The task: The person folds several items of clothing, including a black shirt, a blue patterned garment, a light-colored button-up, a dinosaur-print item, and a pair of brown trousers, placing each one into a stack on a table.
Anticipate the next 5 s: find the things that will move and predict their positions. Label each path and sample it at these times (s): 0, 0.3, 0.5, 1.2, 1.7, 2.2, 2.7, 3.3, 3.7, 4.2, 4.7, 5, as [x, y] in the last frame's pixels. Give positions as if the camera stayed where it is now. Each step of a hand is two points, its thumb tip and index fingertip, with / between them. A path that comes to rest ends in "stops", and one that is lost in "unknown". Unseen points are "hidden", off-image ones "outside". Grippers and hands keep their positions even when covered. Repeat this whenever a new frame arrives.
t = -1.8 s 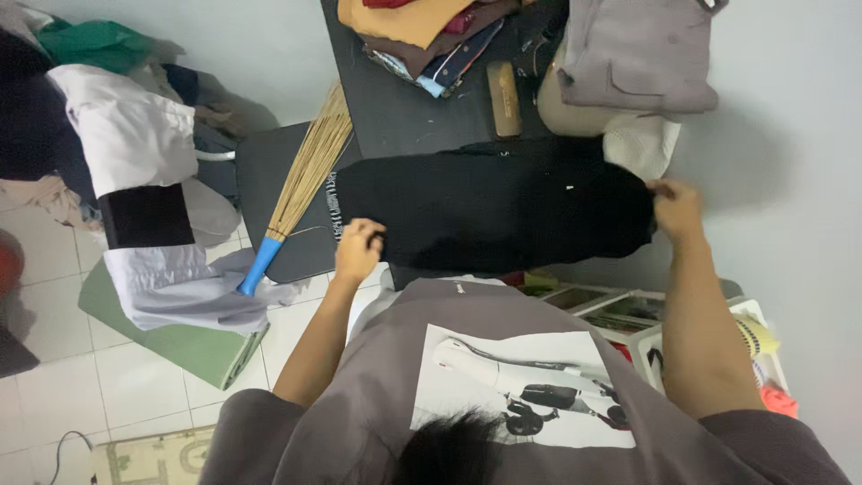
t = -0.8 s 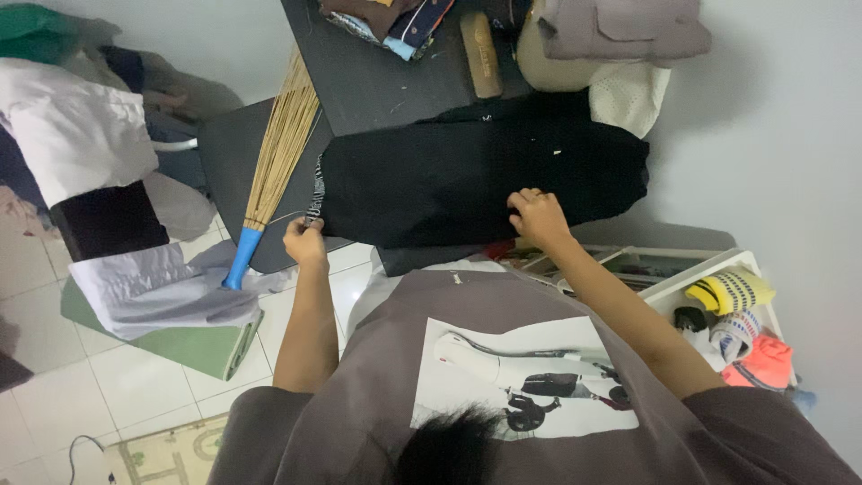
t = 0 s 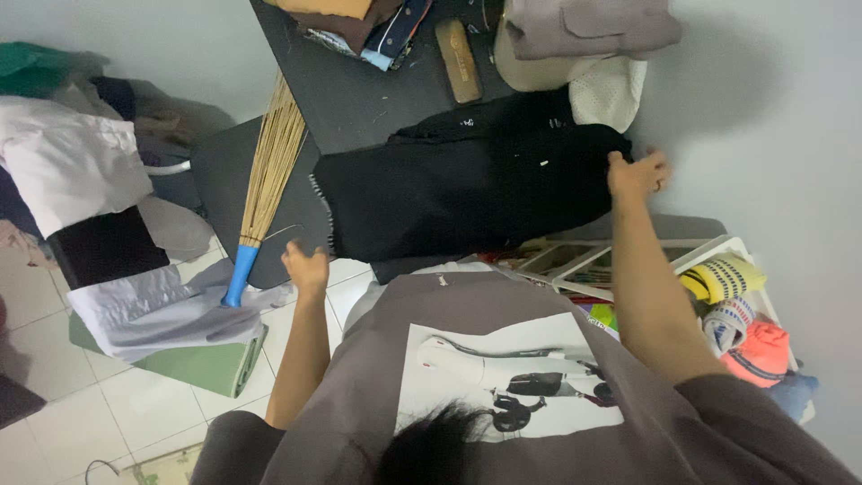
black trousers with patterned cuffs: [471, 193] [474, 194] [476, 191] [436, 198] [426, 204] [426, 202] [381, 177] [480, 168] [455, 168] [444, 177] [439, 181] [420, 174]
left hand: [320, 250]/[300, 243] [388, 209]/[380, 186] [449, 202]/[449, 175] [456, 203]/[426, 176] [443, 219]/[444, 165] [433, 217]/[431, 185] [356, 207]/[317, 176] [488, 205]/[487, 172] [412, 167]/[420, 162] [395, 183]/[379, 169] [408, 186]/[369, 168] [403, 185]/[370, 166]
right hand: [611, 157]/[649, 149] [610, 175]/[626, 181] [620, 177]/[637, 179] [495, 204]/[497, 184] [510, 175]/[518, 177] [465, 195]/[469, 173] [408, 175]/[404, 115] [561, 149]/[571, 121] [437, 185]/[448, 154] [485, 179]/[502, 151] [465, 181]/[473, 166] [439, 177]/[448, 157]

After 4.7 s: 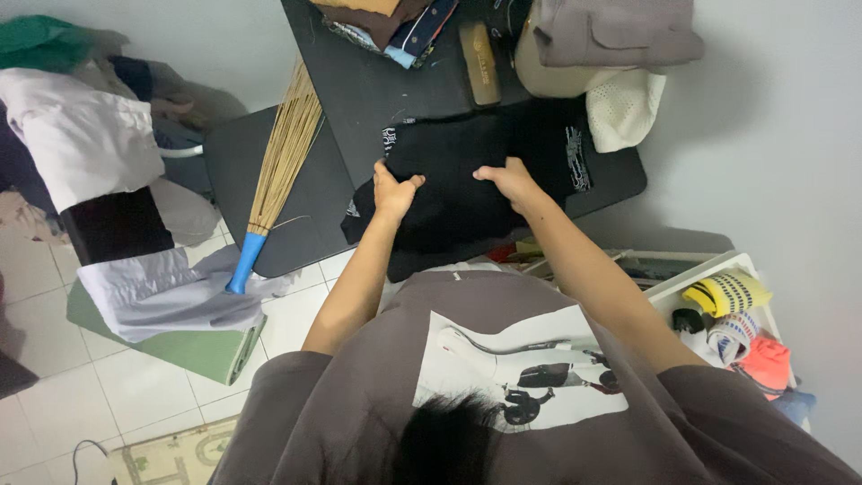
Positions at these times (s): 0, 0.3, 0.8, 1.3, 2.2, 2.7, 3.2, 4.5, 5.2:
black trousers with patterned cuffs: [451, 175] [434, 167] [360, 216] [428, 188] [522, 156] [517, 156] [517, 152] hidden hidden
black shirt with white patterned band: [550, 151] [550, 151] [550, 151] [550, 151] [550, 151] [550, 151] [407, 180] [499, 178] [507, 180]
left hand: [421, 178]/[383, 159] [416, 177]/[384, 157] [335, 235]/[342, 217] [387, 213]/[368, 182] [484, 179]/[458, 127] [466, 173]/[441, 135] [372, 205]/[340, 186] [524, 152]/[532, 129] [487, 175]/[507, 142]
right hand: [477, 176]/[485, 163] [454, 169]/[463, 150] [384, 227]/[366, 197] [461, 168]/[462, 148] [558, 147]/[579, 118] [556, 153]/[586, 135] [479, 186]/[488, 148] [551, 170]/[555, 167] [551, 188]/[552, 187]

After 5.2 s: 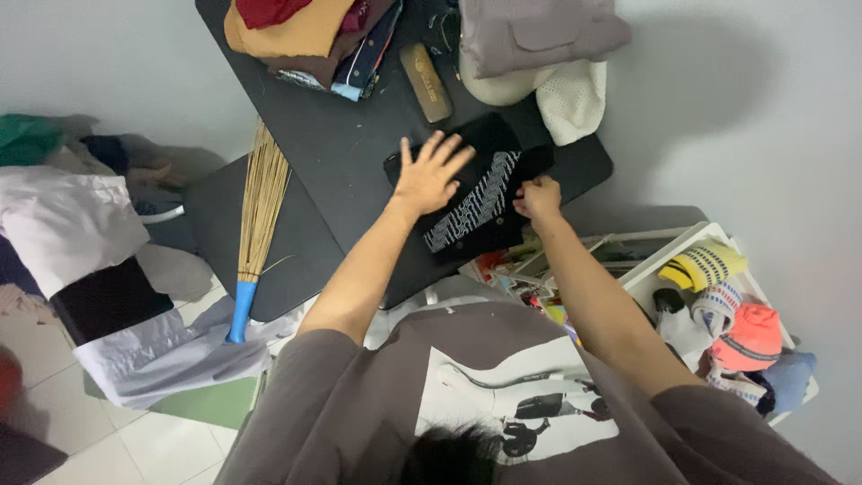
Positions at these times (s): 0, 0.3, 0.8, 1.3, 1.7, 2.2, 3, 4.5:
black shirt with white patterned band: [469, 191] [463, 197] [458, 198] [460, 196] [457, 217] [498, 187] outside [584, 16]
left hand: [453, 188]/[465, 153] [452, 182]/[475, 164] [456, 173]/[452, 118] [460, 176]/[440, 133] [451, 200]/[444, 192] [464, 191]/[475, 170] outside [360, 152]/[334, 128]
right hand: [524, 186]/[524, 184] [507, 211]/[541, 205] [477, 227]/[473, 241] [474, 222]/[491, 239] [477, 219]/[489, 235] [546, 172]/[548, 165] outside outside

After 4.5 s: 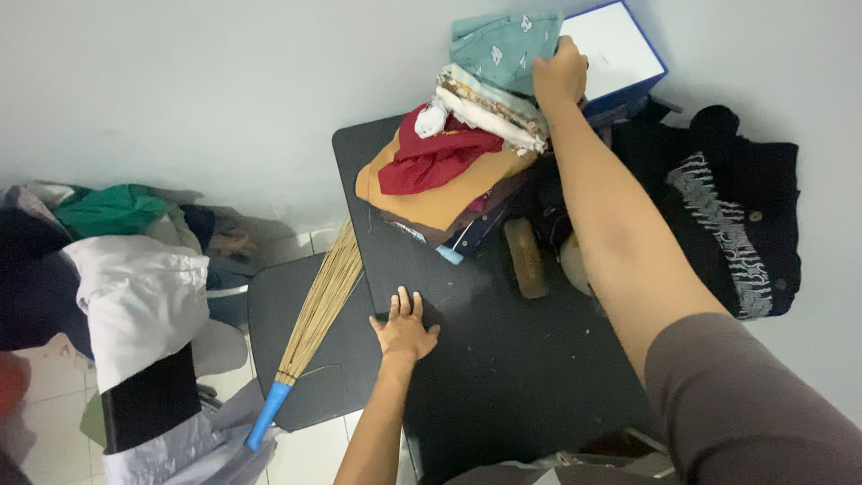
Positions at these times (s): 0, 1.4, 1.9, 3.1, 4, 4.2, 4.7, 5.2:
light blue patterned shirt with navy collar: [505, 51] [508, 450] [498, 409] outside outside [485, 414] [475, 375] [463, 375]
left hand: [436, 330]/[414, 294] [467, 403]/[485, 386] [464, 386]/[453, 357] [463, 481]/[479, 466] outside outside/[437, 480] [450, 442]/[452, 421] [403, 437]/[396, 426]
right hand: [536, 59]/[557, 42] [550, 410]/[548, 377] [531, 385]/[553, 358] outside outside outside [506, 419]/[521, 383] [500, 429]/[514, 390]

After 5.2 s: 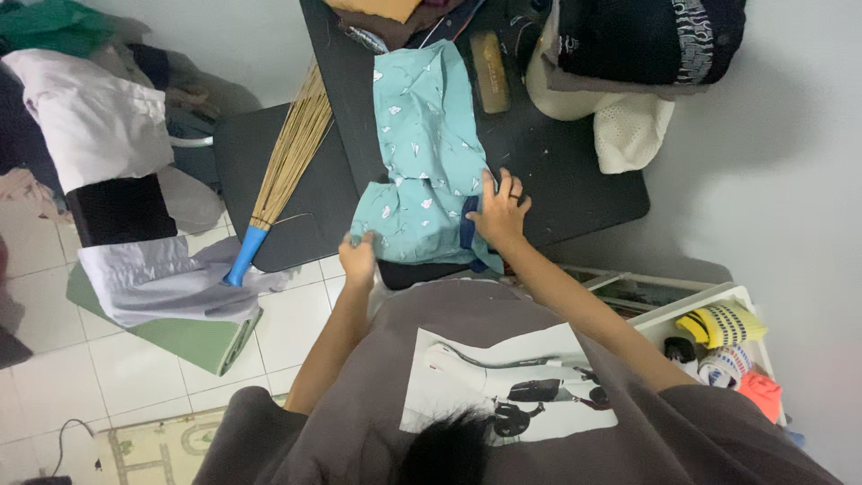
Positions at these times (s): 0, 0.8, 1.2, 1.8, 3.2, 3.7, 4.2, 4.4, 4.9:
light blue patterned shirt with navy collar: [431, 159] [429, 161] [342, 142] [566, 178] [533, 177] [485, 111] [453, 193] [454, 188] [448, 184]
left hand: [373, 233]/[366, 229] [351, 169]/[361, 167] [409, 128]/[414, 130] [488, 199]/[483, 147] [383, 178]/[392, 165] [358, 153]/[380, 119] [358, 211]/[351, 189] [358, 175]/[339, 166] [345, 172]/[337, 177]
right hand: [467, 220]/[482, 176] [510, 184]/[511, 179] [473, 206]/[527, 118] [582, 81]/[561, 76] [712, 134]/[711, 123] [647, 173]/[611, 166] [526, 220]/[524, 199] [521, 183]/[518, 158] [522, 183]/[525, 152]

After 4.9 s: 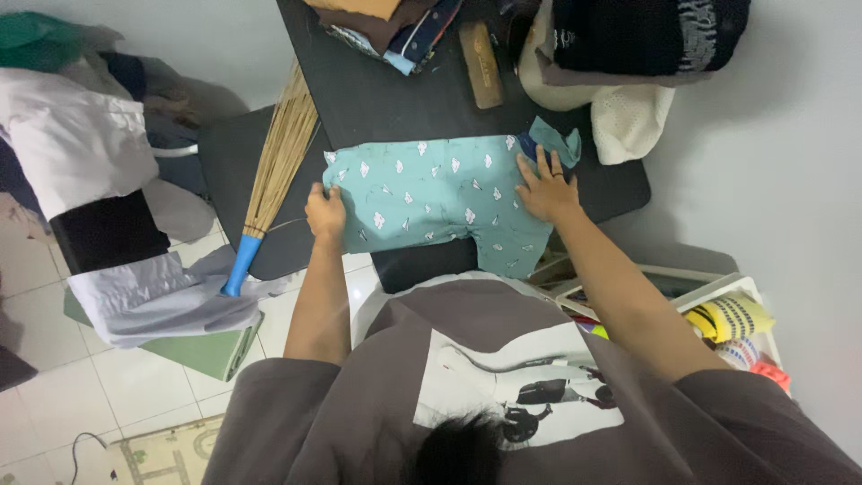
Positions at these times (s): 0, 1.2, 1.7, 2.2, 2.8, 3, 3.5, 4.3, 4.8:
light blue patterned shirt with navy collar: [442, 193] [448, 187] [445, 192] [449, 191] [445, 186] [447, 185] [447, 185] [451, 185] [502, 181]
left hand: [337, 186]/[329, 191] [406, 198]/[403, 163] [463, 257]/[479, 244] [479, 245]/[481, 223] [475, 211]/[464, 193] [477, 214]/[480, 195] [446, 234]/[438, 193] [363, 198]/[358, 179] [520, 189]/[510, 141]
right hand: [518, 187]/[519, 155] [519, 207]/[530, 175] [533, 243]/[550, 237] [553, 214]/[548, 201] [534, 207]/[549, 203] [518, 210]/[532, 186] [495, 222]/[503, 191] [429, 164]/[436, 144] [563, 160]/[519, 161]

